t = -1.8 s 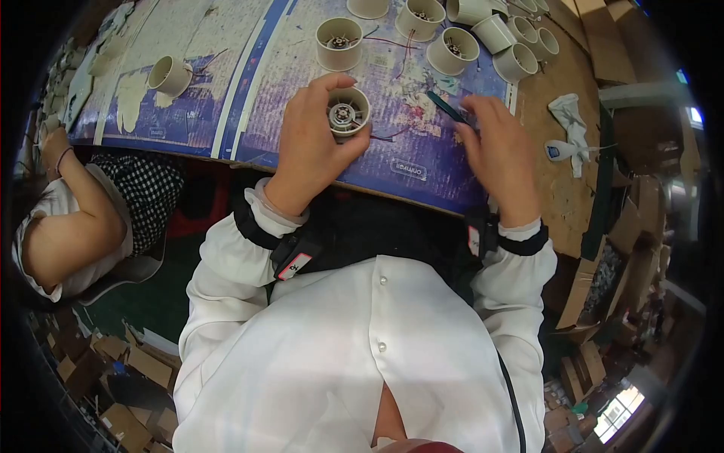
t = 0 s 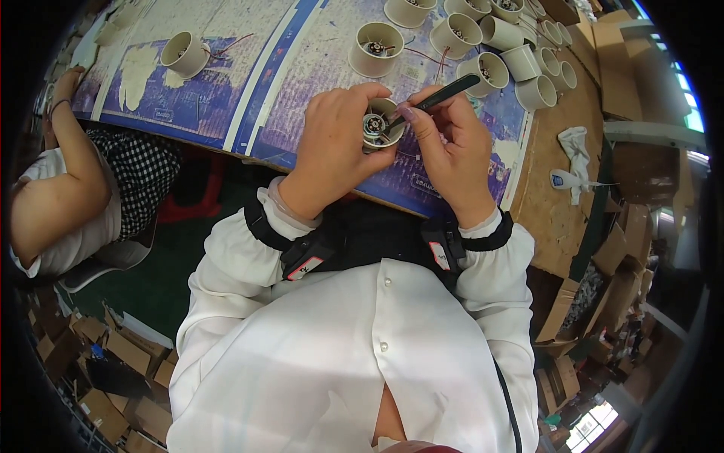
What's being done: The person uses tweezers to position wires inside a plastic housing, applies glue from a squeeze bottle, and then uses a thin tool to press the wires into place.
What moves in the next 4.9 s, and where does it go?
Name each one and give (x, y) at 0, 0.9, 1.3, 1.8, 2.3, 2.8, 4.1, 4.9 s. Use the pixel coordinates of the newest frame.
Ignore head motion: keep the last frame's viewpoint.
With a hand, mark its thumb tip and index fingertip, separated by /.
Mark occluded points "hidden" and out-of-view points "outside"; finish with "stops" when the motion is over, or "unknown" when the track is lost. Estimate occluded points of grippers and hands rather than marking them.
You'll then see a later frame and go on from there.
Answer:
black tweezers: (436, 99) (441, 110) (438, 111) (438, 113) (446, 114) (438, 118) stops
right hand: (406, 112)/(411, 99) (412, 120)/(418, 105) (410, 122)/(415, 109) (409, 121)/(413, 110) (416, 121)/(420, 110) (410, 127)/(413, 112) (409, 124)/(412, 111) (415, 123)/(419, 112)

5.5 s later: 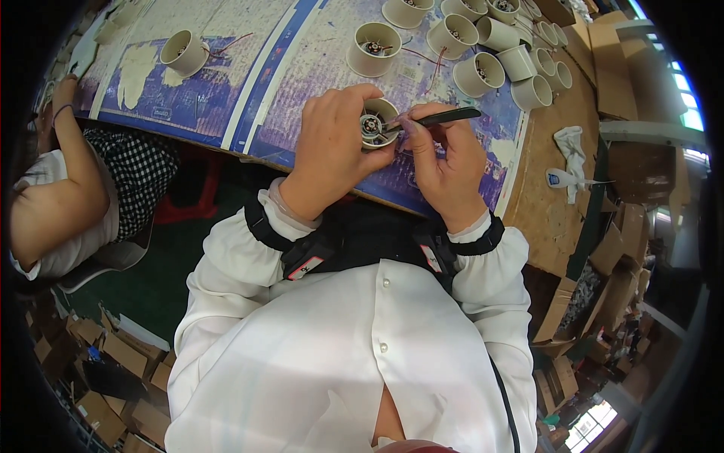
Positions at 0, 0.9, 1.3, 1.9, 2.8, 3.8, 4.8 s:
cream plastic housing with wires: hidden (376, 122) (379, 123) (377, 123) (350, 113) stops
black tweezers: (434, 119) (432, 116) (444, 118) (432, 119) (525, 129) (494, 171) (494, 171)
white glue squeeze bottle: (562, 179) (562, 179) (562, 179) (562, 179) (562, 179) (523, 174) (462, 189)
right hand: (406, 124)/(411, 112) (405, 122)/(407, 112) (411, 124)/(413, 114) (404, 124)/(406, 113) (511, 143)/(517, 132) (511, 182)/(520, 165) (457, 196)/(459, 178)

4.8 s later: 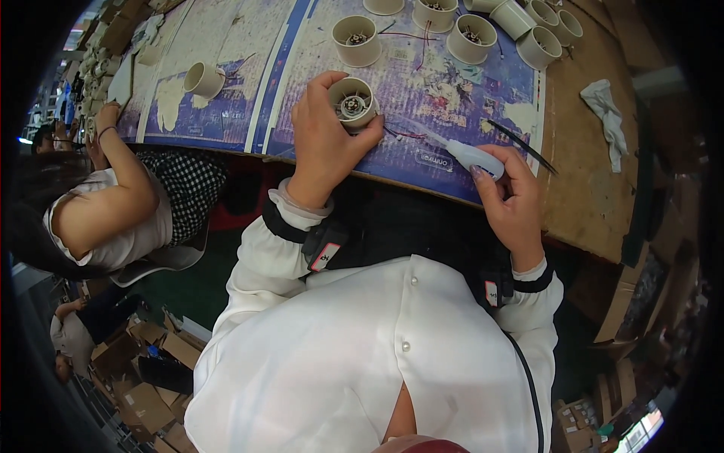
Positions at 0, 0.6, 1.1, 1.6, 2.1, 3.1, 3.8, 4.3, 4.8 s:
cream plastic housing with wires: (352, 103) (354, 104) (363, 105) (365, 105) (366, 104) (367, 105) (369, 106) (363, 103) (249, 94)
white glue squeeze bottle: (474, 160) (469, 157) (473, 156) (474, 155) (473, 155) (474, 155) (475, 156) (575, 151) (596, 154)
right hand: (477, 171)/(477, 152) (474, 168)/(473, 149) (480, 169)/(481, 149) (487, 170)/(486, 147) (487, 169)/(486, 146) (487, 167)/(487, 146) (488, 167)/(488, 147) (563, 169)/(564, 137) (596, 172)/(593, 145)

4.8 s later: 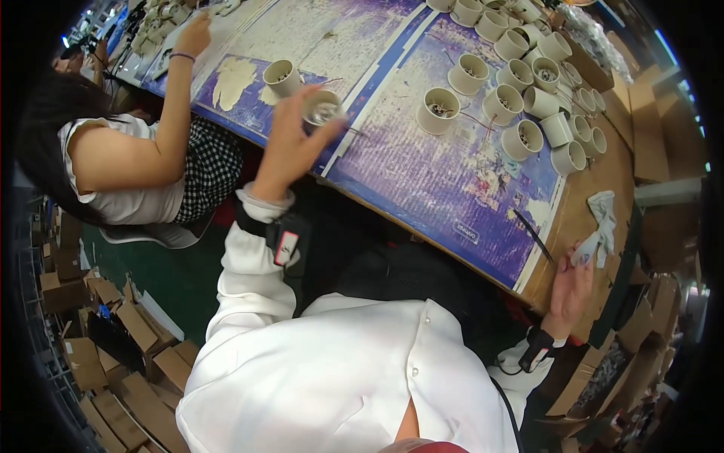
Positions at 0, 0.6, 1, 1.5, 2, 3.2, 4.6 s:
cream plastic housing with wires: (324, 112) (295, 107) stops
cream plastic housing with wires: (438, 110) (438, 110) (435, 125) (419, 157) (422, 164) (425, 171) (424, 176)
left hand: (342, 128)/(326, 94) (431, 129)/(409, 81) (433, 150)/(432, 99) (425, 184)/(427, 132) (425, 181)/(426, 135) (420, 192)/(415, 167) (423, 197)/(418, 171)
right hand: (583, 263)/(584, 241) (575, 254)/(587, 246) (579, 266)/(600, 264) (486, 207)/(487, 192) (451, 191)/(453, 179) (444, 210)/(445, 202) (444, 210)/(445, 197)

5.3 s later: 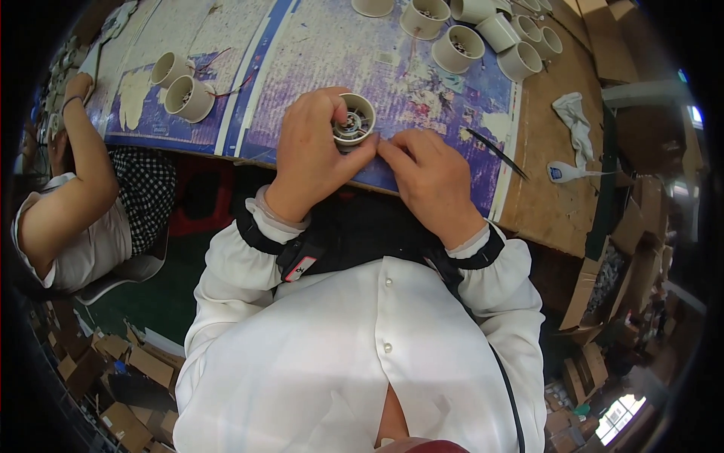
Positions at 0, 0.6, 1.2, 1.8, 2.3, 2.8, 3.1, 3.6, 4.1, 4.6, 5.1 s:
black tweezers: (497, 153) (485, 143) (467, 104) (415, 99) (424, 102) (418, 100) (417, 95) (420, 108) (415, 109) (412, 109) (406, 115)
left hand: (365, 138)/(340, 117) (365, 133)/(341, 114) (369, 132)/(350, 86) stops
right hand: (399, 163)/(384, 146) (499, 156)/(496, 141) (432, 109)/(434, 99) (391, 110)/(396, 96) (393, 113)/(397, 97) (392, 112)/(394, 98) (389, 108)/(395, 94) (389, 115)/(395, 103) (386, 117)/(392, 105) (383, 117)/(388, 103) (379, 121)/(381, 108)

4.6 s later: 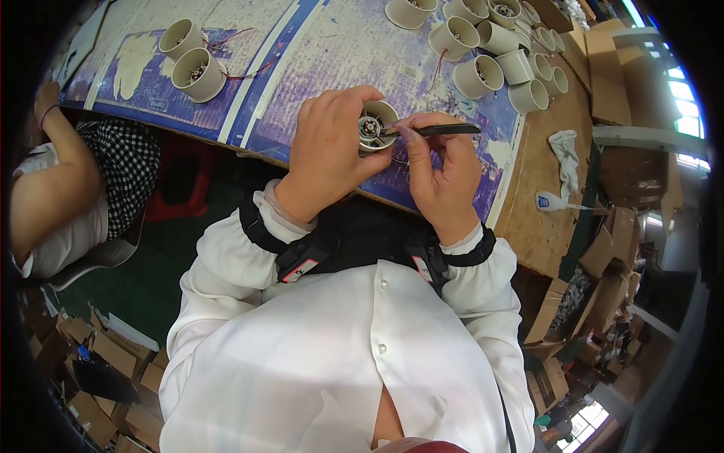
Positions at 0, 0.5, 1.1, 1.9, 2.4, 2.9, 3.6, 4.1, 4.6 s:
cream plastic housing with wires: (377, 126) (376, 125) (375, 125) (373, 127) (374, 124) (317, 105) (306, 94) (363, 118) (357, 119)
black tweezers: (434, 130) (428, 135) (424, 139) (425, 138) (428, 136) (496, 160) (501, 191) stops
white glue squeeze bottle: (550, 202) (550, 202) (550, 202) (550, 202) (550, 202) (550, 202) (537, 192) (483, 192) (463, 202)
left hand: (385, 144)/(381, 95) (387, 145)/(379, 96) (382, 148)/(378, 97) (380, 147)/(377, 96) (380, 146)/(377, 95) (338, 118)/(325, 78) (330, 103)/(305, 67) (379, 136)/(364, 88) (373, 143)/(359, 90)
right hand: (404, 133)/(412, 120) (400, 136)/(406, 124) (399, 138)/(403, 127) (398, 137)/(402, 126) (399, 135)/(403, 123) (504, 176)/(507, 167) (518, 195)/(534, 188) (469, 200)/(481, 177) (456, 208)/(465, 190)

